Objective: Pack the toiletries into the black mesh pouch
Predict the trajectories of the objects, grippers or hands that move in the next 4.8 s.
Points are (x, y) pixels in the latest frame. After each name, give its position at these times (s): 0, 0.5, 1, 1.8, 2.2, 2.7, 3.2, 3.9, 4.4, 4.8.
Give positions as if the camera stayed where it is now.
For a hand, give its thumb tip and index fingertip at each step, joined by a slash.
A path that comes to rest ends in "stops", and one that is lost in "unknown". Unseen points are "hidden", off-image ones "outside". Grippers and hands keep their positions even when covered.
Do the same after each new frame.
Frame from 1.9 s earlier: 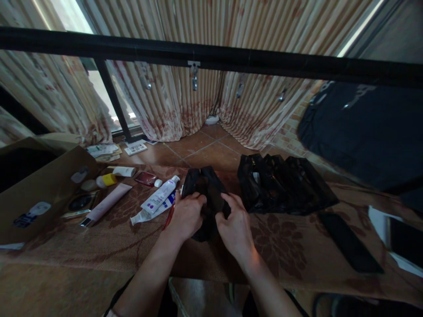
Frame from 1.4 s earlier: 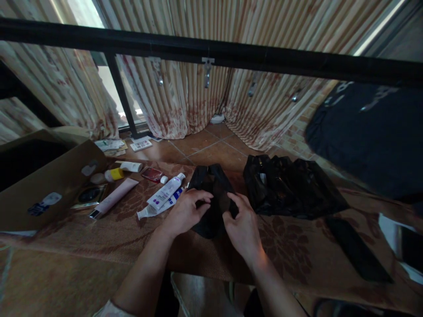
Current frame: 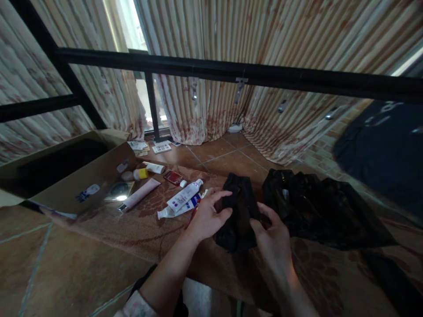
black mesh pouch: (237, 212) (235, 213) (235, 213) (235, 213) (234, 216) (235, 213) (233, 213) (234, 214) (235, 214) (235, 222)
white tube with purple print: (184, 195) (184, 195) (189, 191) (209, 188) (220, 200) (229, 215) (233, 205) (236, 215) stops
red pump bottle: (197, 221) (197, 221) (197, 221) (197, 221) (197, 221) (197, 221) (197, 221) (199, 211) (210, 199) (246, 211)
left hand: (230, 209)/(234, 195) (202, 191)/(202, 184) (185, 199)/(180, 189) (205, 193)/(206, 190) (213, 204)/(219, 189) (216, 217)/(233, 213) (239, 224)/(245, 220) (206, 214)/(198, 205) (210, 188)/(211, 187) (243, 196)/(243, 190)
right hand: (252, 218)/(253, 203) (248, 213)/(255, 202) stops

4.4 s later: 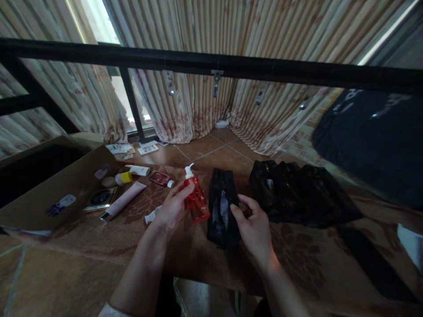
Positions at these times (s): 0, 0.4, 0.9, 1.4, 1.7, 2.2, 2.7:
red pump bottle: (196, 197) (230, 206) (214, 206) (215, 209) (201, 198) (186, 204) (193, 193)
left hand: (196, 186)/(198, 185) (227, 190)/(228, 185) (220, 199)/(212, 183) (223, 202)/(215, 184) (192, 180)/(198, 172) (189, 202)/(186, 192) (212, 213)/(215, 187)
right hand: (233, 205)/(235, 196) (233, 207)/(234, 196) (239, 206)/(237, 196) (237, 206)/(236, 196) (238, 206)/(237, 197) (236, 206)/(234, 196) (248, 208)/(240, 196)

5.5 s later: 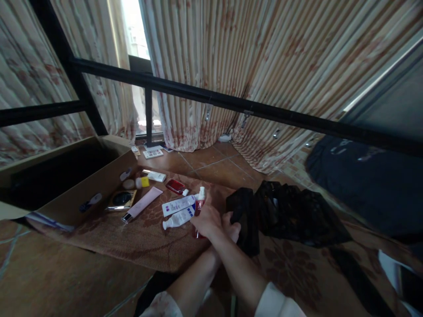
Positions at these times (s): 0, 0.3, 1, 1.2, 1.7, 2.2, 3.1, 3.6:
black mesh pouch: hidden (239, 228) (234, 219) (235, 219) (240, 218) (238, 215) (239, 216) (244, 216)
red pump bottle: (200, 209) (251, 193) (248, 221) (250, 218) (236, 214) (233, 214) (240, 218) (240, 218)
right hand: (196, 218)/(204, 197) (235, 198)/(259, 180) (245, 222)/(250, 206) (245, 217)/(250, 205) (251, 223)/(241, 218) (233, 233)/(224, 222) (260, 211)/(261, 209) (256, 219)/(256, 207)

